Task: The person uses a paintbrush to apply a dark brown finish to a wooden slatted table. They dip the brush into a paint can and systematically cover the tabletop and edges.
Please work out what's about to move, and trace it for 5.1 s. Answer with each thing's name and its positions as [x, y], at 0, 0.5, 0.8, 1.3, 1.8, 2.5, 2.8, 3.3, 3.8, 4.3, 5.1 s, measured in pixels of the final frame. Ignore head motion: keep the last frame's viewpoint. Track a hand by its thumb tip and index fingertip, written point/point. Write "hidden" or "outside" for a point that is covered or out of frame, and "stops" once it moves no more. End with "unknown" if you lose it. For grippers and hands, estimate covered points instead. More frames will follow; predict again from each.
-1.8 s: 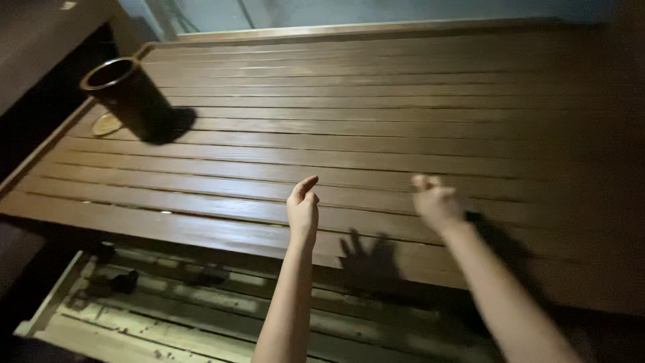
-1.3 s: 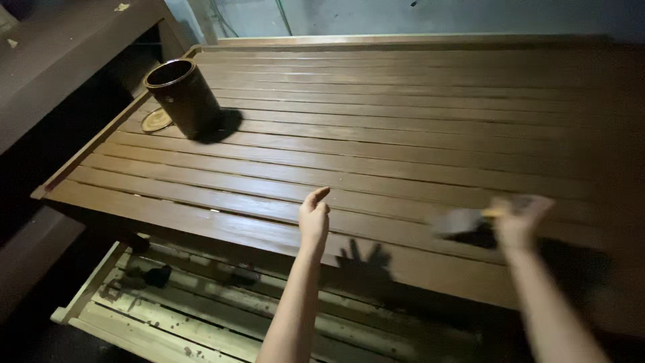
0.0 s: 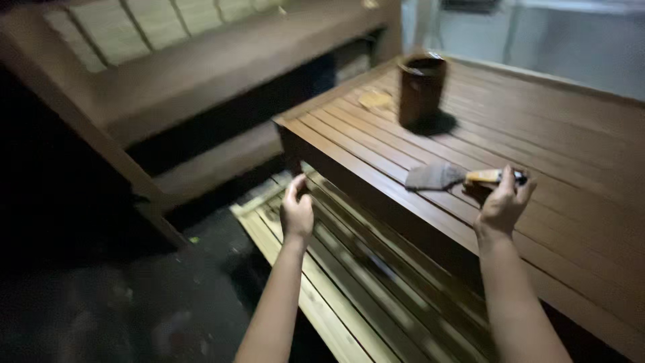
paintbrush with yellow handle: [461, 177] [343, 130] [299, 108] [259, 87] [305, 89] [369, 103] [381, 93] [422, 84] [481, 164] [433, 124] [411, 174]
left hand: [304, 196]/[303, 175] [228, 161]/[225, 142] [216, 140]/[214, 123] [186, 107]/[184, 91] [225, 95]/[228, 80] [291, 84]/[299, 72] [328, 77]/[336, 66] [368, 86]/[380, 76] [404, 84]/[417, 77] [414, 83]/[427, 78] [416, 83]/[429, 77]
right hand: [512, 171]/[519, 169] [372, 117]/[376, 117] [320, 95]/[324, 93] [270, 75]/[278, 73] [315, 81]/[323, 83] [374, 101]/[378, 108] [384, 92]/[388, 98] [422, 79]/[422, 80] [486, 157]/[494, 157] [419, 117]/[413, 128] [382, 175]/[374, 188]

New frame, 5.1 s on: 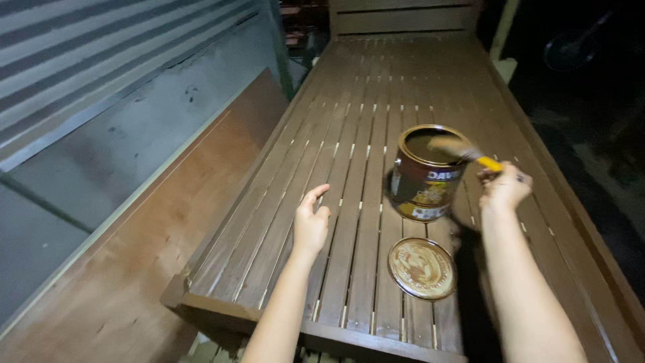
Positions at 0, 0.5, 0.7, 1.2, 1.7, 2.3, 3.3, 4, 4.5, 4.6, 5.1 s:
paintbrush with yellow handle: [474, 154] [483, 163] [488, 176] [492, 241] outside outside outside outside outside outside outside
left hand: [324, 209]/[327, 185] [292, 205]/[295, 181] [280, 204]/[287, 182] [299, 225]/[314, 203] [384, 267]/[404, 247] [478, 324]/[506, 311] [464, 324]/[492, 313] [381, 308]/[408, 297] [358, 282]/[382, 270] [352, 280]/[374, 267] [326, 267]/[347, 255]
right hand: [505, 160]/[514, 167] [512, 167]/[522, 174] [524, 196]/[507, 191] [566, 294]/[532, 274] outside outside outside outside outside outside outside

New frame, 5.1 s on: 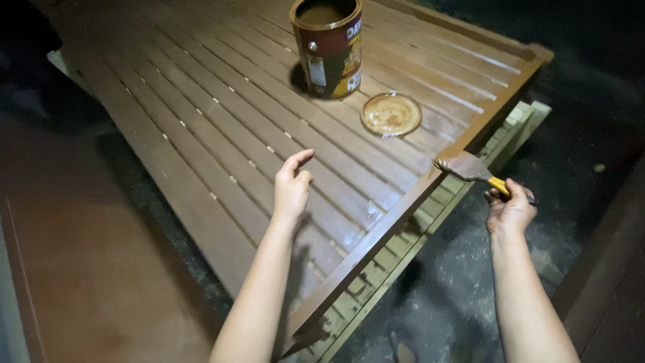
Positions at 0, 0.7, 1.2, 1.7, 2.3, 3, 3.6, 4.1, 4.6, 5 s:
paintbrush with yellow handle: [482, 174] [416, 259] [445, 213] [388, 274] [355, 196] [255, 105] [181, 64] [136, 30] [77, 7] [73, 21]
left hand: [306, 175]/[310, 151] [290, 207]/[296, 181] [272, 208]/[276, 183] [241, 217]/[246, 192] [119, 244]/[121, 218] [67, 157]/[67, 136] [41, 106]/[41, 88] [4, 78]/[3, 62] outside outside
right hand: [511, 175]/[514, 179] [447, 269]/[450, 270] [475, 216]/[481, 219] [421, 273]/[422, 278] [397, 204]/[382, 207] [285, 99]/[280, 103] [209, 59]/[200, 63] [159, 22]/[152, 29] [91, 3]/[91, 4] [82, 14]/[86, 16]

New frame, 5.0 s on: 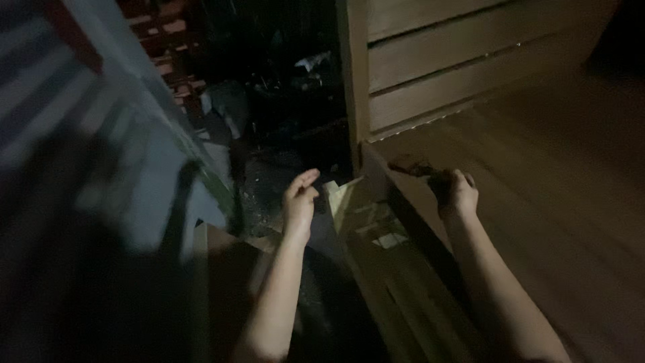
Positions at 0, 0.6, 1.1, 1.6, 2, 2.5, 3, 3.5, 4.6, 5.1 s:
paintbrush with yellow handle: [425, 170] [387, 158] [390, 161] [388, 147] [393, 39] [391, 142] [391, 75] [384, 47] [372, 125] [321, 96]
left hand: [313, 194]/[314, 172] [304, 158]/[308, 143] [310, 160]/[314, 147] [300, 165]/[305, 149] [294, 153]/[298, 136] [299, 164]/[304, 149] [299, 155]/[304, 138] [303, 150]/[306, 134] [310, 139]/[312, 123] [273, 120]/[272, 108]
right hand: [454, 170]/[452, 170] [410, 154]/[410, 155] [415, 158]/[415, 162] [405, 146]/[407, 149] [418, 49]/[415, 53] [409, 151]/[410, 153] [411, 77]/[404, 82] [404, 64]/[405, 61] [401, 132]/[401, 131] [346, 101]/[340, 104]

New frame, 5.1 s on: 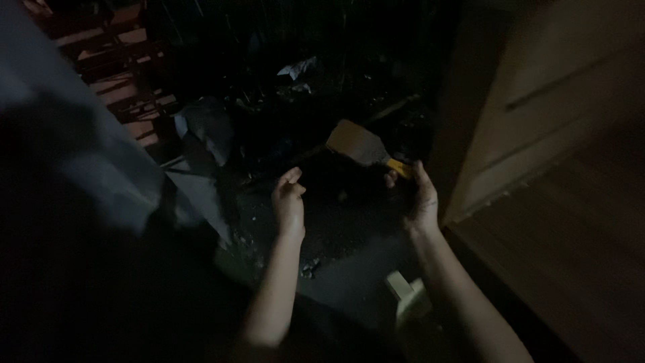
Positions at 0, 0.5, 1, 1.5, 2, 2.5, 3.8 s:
paintbrush with yellow handle: [376, 154] [366, 93] [423, 76] [494, 85] [497, 151] [394, 262] [420, 199]
left hand: [300, 187]/[295, 166] [303, 134]/[296, 119] [355, 105]/[361, 98] [420, 110]/[430, 109] [462, 145]/[478, 146] [429, 168]/[449, 177] [416, 190]/[423, 205]
right hand: [420, 164]/[406, 166] [393, 117]/[390, 111] [432, 114]/[431, 110] [474, 129]/[490, 123] [461, 181]/[486, 180] [366, 265]/[381, 277] [413, 181]/[423, 195]

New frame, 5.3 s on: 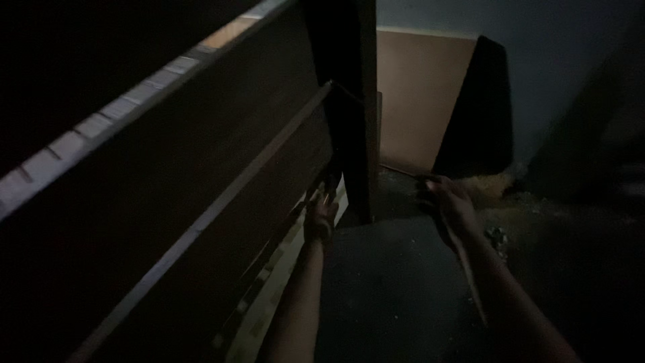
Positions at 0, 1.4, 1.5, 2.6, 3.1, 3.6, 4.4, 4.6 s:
paintbrush with yellow handle: [329, 182] [328, 173] [326, 164] [336, 211] [338, 204] [328, 184] [447, 67] [451, 4]
left hand: [340, 197]/[327, 182] [330, 201]/[323, 180] [328, 198]/[320, 179] [334, 222]/[331, 218] [333, 214]/[335, 206] [327, 199]/[323, 183] [448, 106]/[436, 95] [447, 58]/[440, 57]
right hand: [430, 182]/[424, 174] [456, 218]/[464, 197] [452, 219]/[460, 200] [435, 222]/[439, 207] [439, 224]/[441, 207] [437, 206]/[441, 186] [465, 106]/[450, 110] [465, 45]/[450, 58]

